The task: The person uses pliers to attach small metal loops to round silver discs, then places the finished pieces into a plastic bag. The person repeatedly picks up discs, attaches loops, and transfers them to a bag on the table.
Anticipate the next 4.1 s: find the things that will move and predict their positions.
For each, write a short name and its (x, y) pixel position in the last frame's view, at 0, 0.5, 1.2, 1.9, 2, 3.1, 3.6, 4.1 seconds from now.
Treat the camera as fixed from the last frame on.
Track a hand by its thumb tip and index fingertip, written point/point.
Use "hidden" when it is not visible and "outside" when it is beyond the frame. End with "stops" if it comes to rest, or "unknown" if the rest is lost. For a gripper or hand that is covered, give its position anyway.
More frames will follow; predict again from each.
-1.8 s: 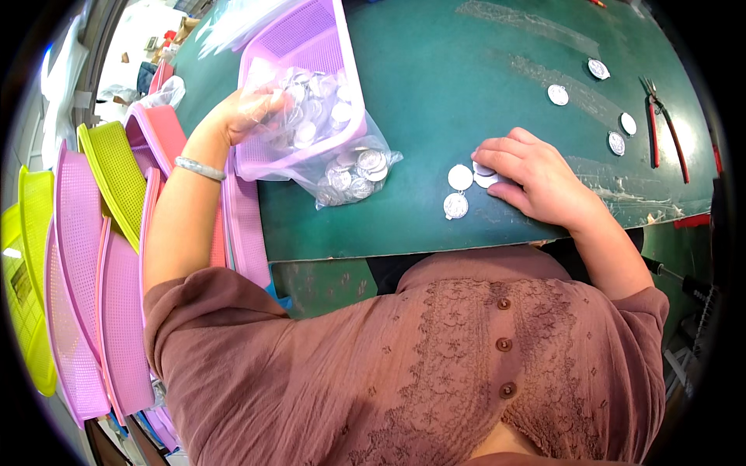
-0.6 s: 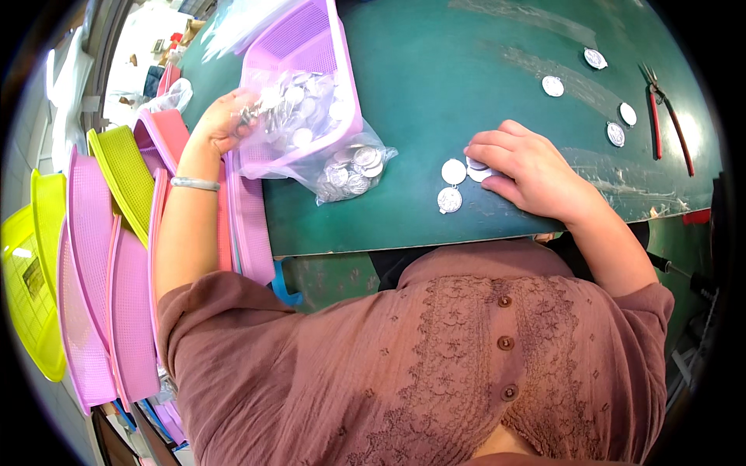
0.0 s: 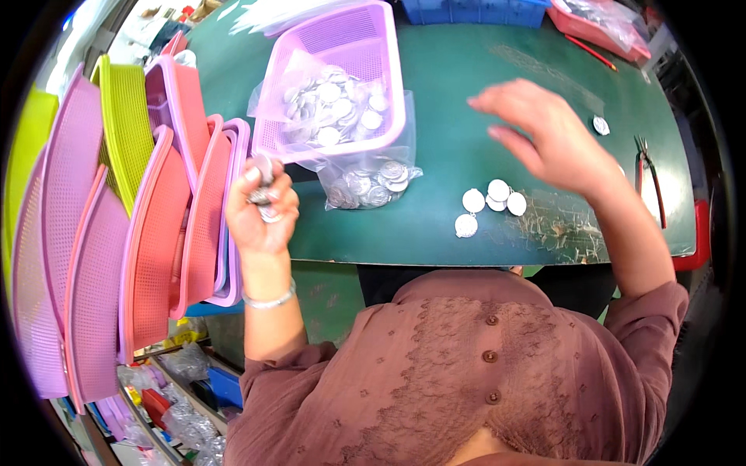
stack of silver discs: (265, 190) (313, 233) (315, 233) (315, 234) (314, 234) (313, 235) (313, 235) hidden
clear plastic bag of plain silver discs: (332, 107) (319, 112) stops
left hand: (250, 173)/(257, 163) (309, 208)/(317, 214) (315, 209)/(323, 216) stops
right hand: (498, 129)/(484, 106) (285, 76)/(283, 80) (336, 112)/(330, 108) (326, 98)/(320, 91) (329, 103)/(324, 104) (333, 99)/(328, 100) (352, 102)/(346, 108) (355, 101)/(347, 106)

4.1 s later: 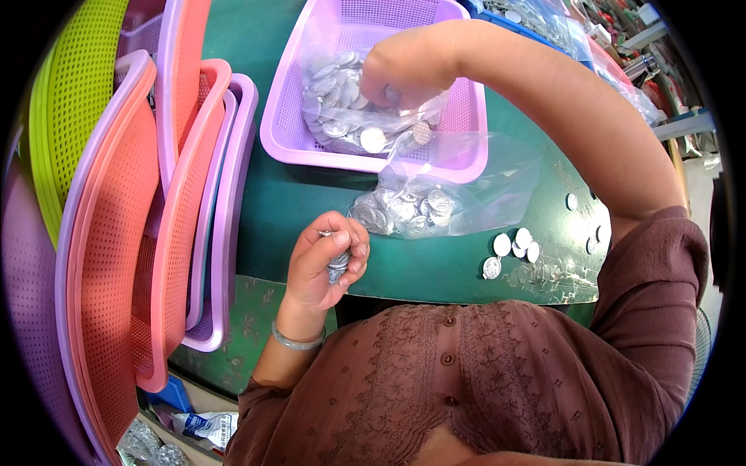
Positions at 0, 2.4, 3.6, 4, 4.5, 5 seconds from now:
stack of silver discs: hidden (338, 265) (337, 265) (335, 261) (361, 281) (497, 247)
small bunch of silver discs: hidden (362, 44) hidden hidden (571, 132) (554, 182)
right hand: (409, 103)/(395, 103) (359, 51)/(349, 50) (377, 109)/(378, 100) outside (561, 93)/(557, 106) (580, 158)/(549, 156)

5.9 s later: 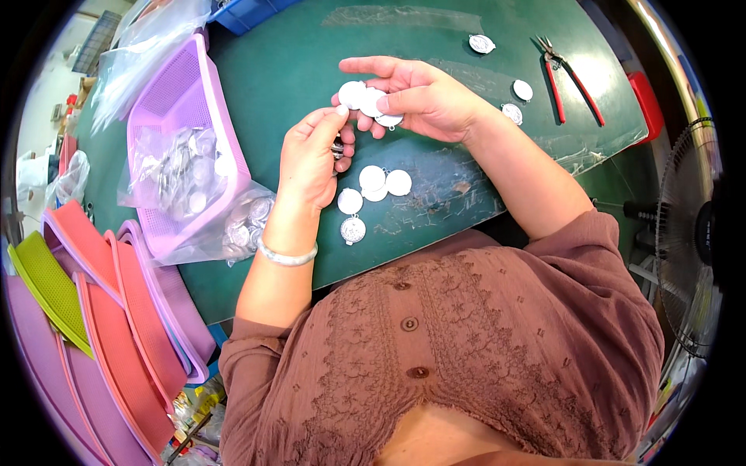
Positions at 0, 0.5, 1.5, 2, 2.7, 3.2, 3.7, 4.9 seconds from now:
stack of silver discs: (337, 147) (336, 150) (321, 145) (321, 145) (321, 145) (323, 146) hidden hidden
small bunch of silver discs: (379, 106) (381, 118) (372, 101) (374, 99) (374, 91) (375, 83) (373, 78) (386, 90)
overlapping pair of silver discs: (352, 96) (353, 103) (329, 101) (330, 102) (328, 104) (333, 103) (334, 104) hidden
left hand: (342, 107)/(348, 121) (346, 110)/(346, 119) (320, 105)/(322, 116) (323, 107)/(323, 116) stops
right hand: (377, 102)/(344, 73) (383, 121)/(338, 77) (373, 100)/(352, 65) (379, 100)/(353, 62) (378, 91)/(354, 51) (380, 86)/(364, 36) (372, 86)/(364, 54) (384, 73)/(374, 63)

